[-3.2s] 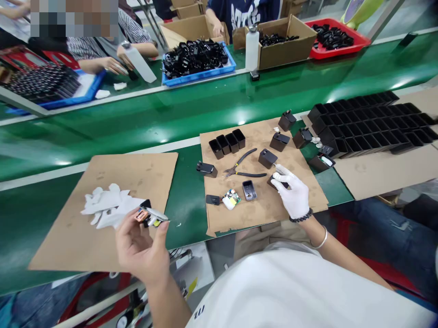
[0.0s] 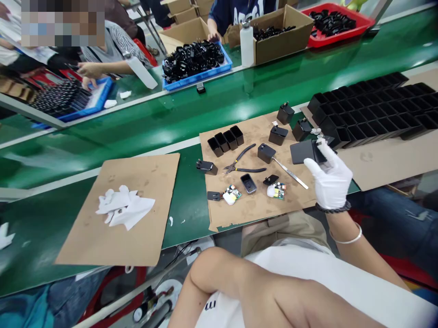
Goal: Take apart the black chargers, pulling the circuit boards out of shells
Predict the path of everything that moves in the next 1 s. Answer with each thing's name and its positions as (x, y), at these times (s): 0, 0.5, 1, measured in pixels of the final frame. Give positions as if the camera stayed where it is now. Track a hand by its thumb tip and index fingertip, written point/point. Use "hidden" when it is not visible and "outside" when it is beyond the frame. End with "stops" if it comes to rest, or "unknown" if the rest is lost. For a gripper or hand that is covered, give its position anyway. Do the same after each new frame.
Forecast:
black charger: (305, 151) (303, 163) (303, 163)
right hand: (304, 159)/(313, 141) (281, 184)/(278, 181) (273, 186)/(268, 183)

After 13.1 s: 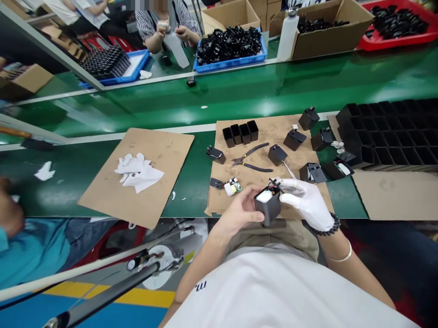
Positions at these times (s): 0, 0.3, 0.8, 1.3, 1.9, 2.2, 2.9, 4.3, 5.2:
circuit board with black plug cap: (268, 194) (277, 181) hidden hidden hidden hidden hidden hidden hidden
black charger shell: (268, 207) (271, 187) (269, 186) (264, 189) (260, 188) (271, 182) (275, 185) (268, 136) (254, 94)
left hand: (270, 218)/(263, 190) (279, 195)/(269, 177) (277, 194)/(270, 180) (267, 198)/(270, 180) (263, 199)/(266, 178) (256, 194)/(259, 182) (271, 183)/(276, 178) (205, 193)/(208, 190) (203, 195)/(207, 194)
right hand: (276, 198)/(271, 184) (281, 184)/(281, 178) (280, 189)/(279, 184) (267, 189)/(265, 184) (267, 188)/(268, 185) (276, 191)/(275, 184) (273, 189)/(270, 183) (271, 136)/(272, 127) (309, 165)/(297, 144)

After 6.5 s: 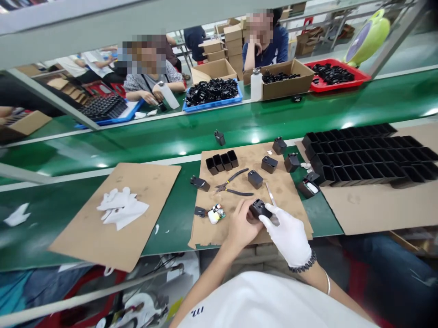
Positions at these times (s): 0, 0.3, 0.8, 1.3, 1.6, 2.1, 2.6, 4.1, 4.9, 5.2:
black charger: (259, 210) (248, 214) (245, 213) (245, 215) (246, 214) (244, 213) (245, 213) (253, 208) (252, 205) (253, 189)
left hand: (257, 219)/(259, 202) (250, 221)/(247, 206) (246, 221)/(245, 208) (245, 222)/(243, 204) (245, 219)/(243, 204) (243, 222)/(243, 203) (240, 220)/(242, 202) (236, 204)/(241, 200) (236, 217)/(240, 217) (236, 217)/(241, 216)
right hand: (264, 214)/(264, 205) (252, 217)/(253, 208) (244, 211)/(245, 206) (243, 213)/(244, 205) (245, 218)/(243, 207) (243, 214)/(239, 208) (244, 214)/(240, 207) (251, 210)/(249, 207) (261, 198)/(252, 196) (262, 192)/(249, 188)

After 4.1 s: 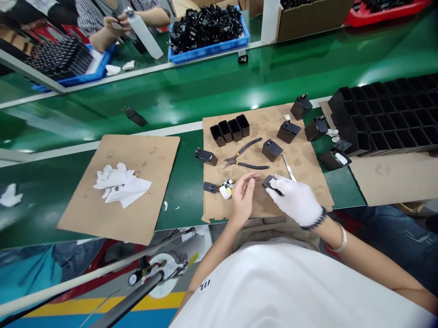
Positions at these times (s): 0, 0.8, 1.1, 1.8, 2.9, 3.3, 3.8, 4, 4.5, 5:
black charger: (272, 184) (281, 180) (284, 163) (293, 164) (266, 197) (266, 201) (266, 197) (267, 198) (264, 199) (263, 202)
black and yellow cutting pliers: (244, 157) (244, 157) (244, 157) (244, 157) (244, 157) (244, 157) (244, 157) (233, 161) (230, 158) (281, 195)
left hand: (254, 180)/(257, 175) (253, 194)/(257, 193) (253, 194)/(257, 192) (255, 194)/(259, 192) (263, 207)/(263, 184) (261, 200)/(265, 189) (280, 212)/(261, 181) (276, 201)/(263, 184) (272, 199)/(263, 191) (256, 189)/(260, 184)
right hand: (269, 186)/(266, 182) (291, 175)/(277, 172) (293, 167)/(277, 163) (295, 168)/(280, 173) (265, 202)/(263, 187) (279, 191)/(282, 178) (264, 174)/(252, 158) (246, 166)/(235, 156) (238, 163)/(230, 156) (294, 170)/(289, 166)

